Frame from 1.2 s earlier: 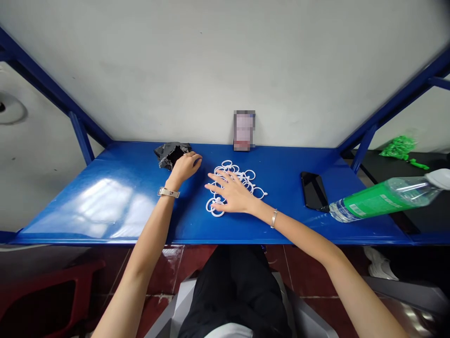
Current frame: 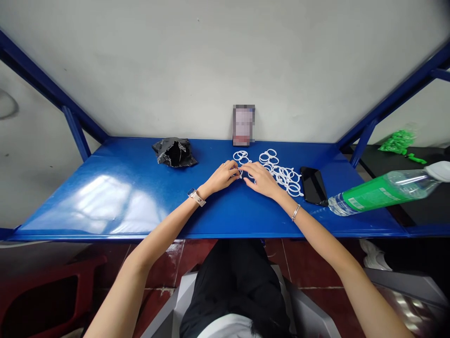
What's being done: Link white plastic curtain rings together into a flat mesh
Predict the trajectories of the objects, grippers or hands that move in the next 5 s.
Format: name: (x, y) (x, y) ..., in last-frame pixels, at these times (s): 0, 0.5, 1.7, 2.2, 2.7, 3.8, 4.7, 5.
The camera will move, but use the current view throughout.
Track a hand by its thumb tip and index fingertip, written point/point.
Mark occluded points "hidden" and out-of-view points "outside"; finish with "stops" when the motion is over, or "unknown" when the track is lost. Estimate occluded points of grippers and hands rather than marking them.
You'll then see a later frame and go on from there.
white curtain ring: (241, 172) (243, 173) (214, 162) stops
white curtain ring: hidden hidden (237, 179) (240, 179) (242, 179) (217, 165) stops
white curtain ring: hidden hidden hidden hidden hidden (242, 155) (245, 165) (246, 175)
left hand: (239, 176)/(238, 177) (245, 172)/(238, 178) (234, 175)/(234, 172) (236, 178)/(235, 180) (245, 175)/(239, 178) (238, 163)/(241, 157) (243, 164)/(244, 168) (247, 175)/(244, 183)
right hand: (246, 177)/(239, 171) (241, 165)/(255, 176) (237, 182)/(237, 185) (242, 175)/(235, 169) (243, 169)/(245, 177) (245, 173)/(238, 173) (248, 170)/(244, 166) (245, 174)/(245, 176)

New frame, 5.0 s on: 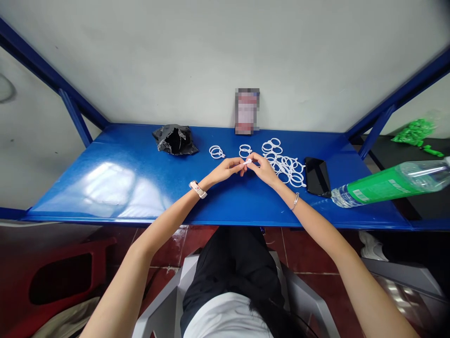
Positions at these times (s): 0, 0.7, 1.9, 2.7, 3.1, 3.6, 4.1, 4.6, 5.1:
white curtain ring: (247, 163) (232, 151) (220, 142) stops
white curtain ring: (245, 147) (245, 147) (245, 165) (226, 148) (221, 149) (221, 149) (221, 149) hidden hidden
white curtain ring: (244, 154) (244, 154) (244, 154) (244, 154) (241, 159) (246, 166) (248, 159) (226, 150) (227, 151)
left hand: (248, 164)/(245, 172) (238, 154)/(232, 162) (246, 162)/(234, 172) (232, 150)/(230, 157) (240, 165)/(242, 159) (249, 162)/(233, 174) (247, 153)/(232, 168) (226, 154)/(227, 149) (243, 164)/(243, 161)
right hand: (246, 163)/(247, 165) (252, 159)/(244, 152) (249, 164)/(248, 173) (249, 160)/(242, 154) (245, 162)/(241, 164) (246, 155)/(253, 169) (251, 146)/(259, 166) (264, 155)/(263, 159) (250, 161)/(251, 164)

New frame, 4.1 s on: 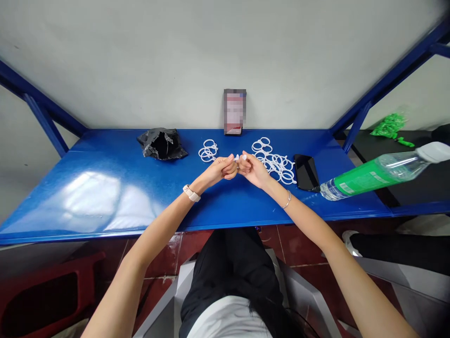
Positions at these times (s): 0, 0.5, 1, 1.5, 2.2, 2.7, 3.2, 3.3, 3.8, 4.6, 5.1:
white curtain ring: (237, 161) (216, 152) (217, 153) (217, 153) hidden hidden hidden hidden hidden hidden hidden
white curtain ring: hidden (249, 163) (242, 167) (238, 171) (237, 165) (215, 150) (220, 151) (221, 149) hidden hidden hidden
white curtain ring: hidden hidden hidden hidden hidden (258, 146) (258, 147) (258, 148) (261, 150) (240, 172) (243, 165)
left hand: (236, 154)/(223, 170) (217, 155)/(217, 150) (234, 165)/(235, 162) (242, 166)/(236, 174) (235, 160)/(228, 169) (216, 153)/(220, 150) (217, 157)/(222, 155) (221, 160)/(226, 159) (228, 164)/(234, 164) (241, 166)/(236, 168) (243, 163)/(236, 173)
right hand: (241, 146)/(250, 166) (254, 154)/(254, 159) (241, 161)/(243, 165) (235, 163)/(238, 170) (241, 153)/(249, 163) (263, 145)/(256, 141) (262, 153)/(256, 151) (265, 153)/(257, 152) (263, 149)/(263, 150) (237, 167)/(241, 168) (239, 157)/(253, 167)

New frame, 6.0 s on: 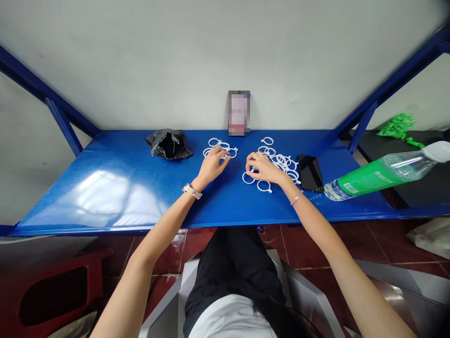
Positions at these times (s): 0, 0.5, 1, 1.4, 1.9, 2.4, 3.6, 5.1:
white curtain ring: (248, 177) (240, 167) (244, 169) (240, 163) (220, 153) (220, 153) (220, 153) hidden
white curtain ring: hidden hidden hidden hidden (258, 164) (255, 166) (245, 174) (248, 165)
left hand: (229, 157)/(231, 156) (244, 166)/(239, 171) (246, 169)/(237, 178) (240, 159)/(235, 169) (219, 156)/(225, 155) (243, 170)/(242, 170) (243, 173)/(243, 175) (250, 159)/(245, 171)
right hand: (247, 173)/(248, 174) (241, 167)/(240, 165) (245, 167)/(246, 170) (247, 161)/(245, 163) (255, 170)/(256, 167) (253, 168)/(258, 169) (239, 128)/(242, 129) (247, 153)/(257, 167)

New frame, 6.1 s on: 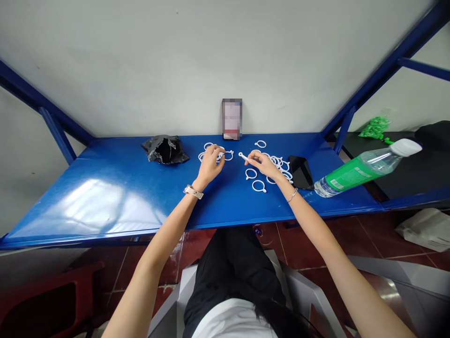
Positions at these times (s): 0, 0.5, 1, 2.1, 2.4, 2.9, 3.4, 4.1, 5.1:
white curtain ring: (245, 158) (240, 173) (243, 168) (217, 153) (217, 153) (218, 153) hidden hidden hidden
white curtain ring: (251, 174) (251, 174) (251, 174) (251, 174) (248, 173) (240, 172) (226, 158) hidden hidden
white curtain ring: hidden (254, 153) (254, 153) (254, 153) (254, 153) (254, 153) (247, 158) (237, 164) (237, 165)
left hand: (224, 155)/(227, 152) (247, 170)/(238, 177) unknown
right hand: (247, 160)/(248, 162) (240, 165)/(245, 177) (242, 158)/(255, 171) (249, 174)/(252, 172) (245, 177)/(249, 178) (238, 170)/(239, 177) (250, 161)/(242, 157) (238, 166)/(238, 168) (239, 163)/(242, 167)

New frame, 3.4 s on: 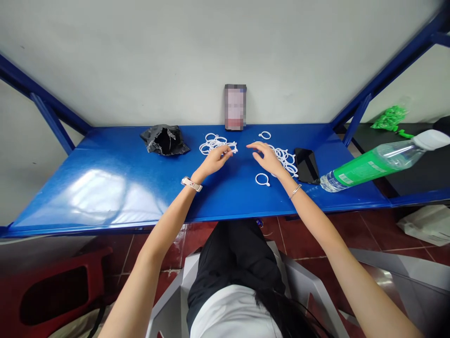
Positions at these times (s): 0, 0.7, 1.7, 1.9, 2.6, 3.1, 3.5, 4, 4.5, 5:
white curtain ring: (250, 150) (240, 157) (240, 157) (240, 159) (218, 145) hidden hidden hidden hidden hidden
white curtain ring: (265, 135) (265, 135) (265, 135) (265, 135) (265, 142) (239, 155) (243, 158) (242, 159) (238, 154) (211, 142)
left hand: (235, 151)/(231, 157) (244, 158)/(244, 157) (241, 150)/(230, 162) (238, 146)/(225, 159) (220, 148)/(224, 146) (243, 154)/(240, 156) (245, 155)/(239, 166) (244, 154)/(235, 165) (236, 151)/(230, 162) (214, 144)/(214, 146)
right hand: (253, 153)/(245, 149) (240, 159)/(241, 161) (242, 156)/(245, 160) (244, 153)/(246, 157) (261, 145)/(259, 145) (241, 152)/(241, 157) (245, 152)/(245, 160) (243, 153)/(247, 159) (246, 154)/(243, 156) (259, 175)/(258, 173)

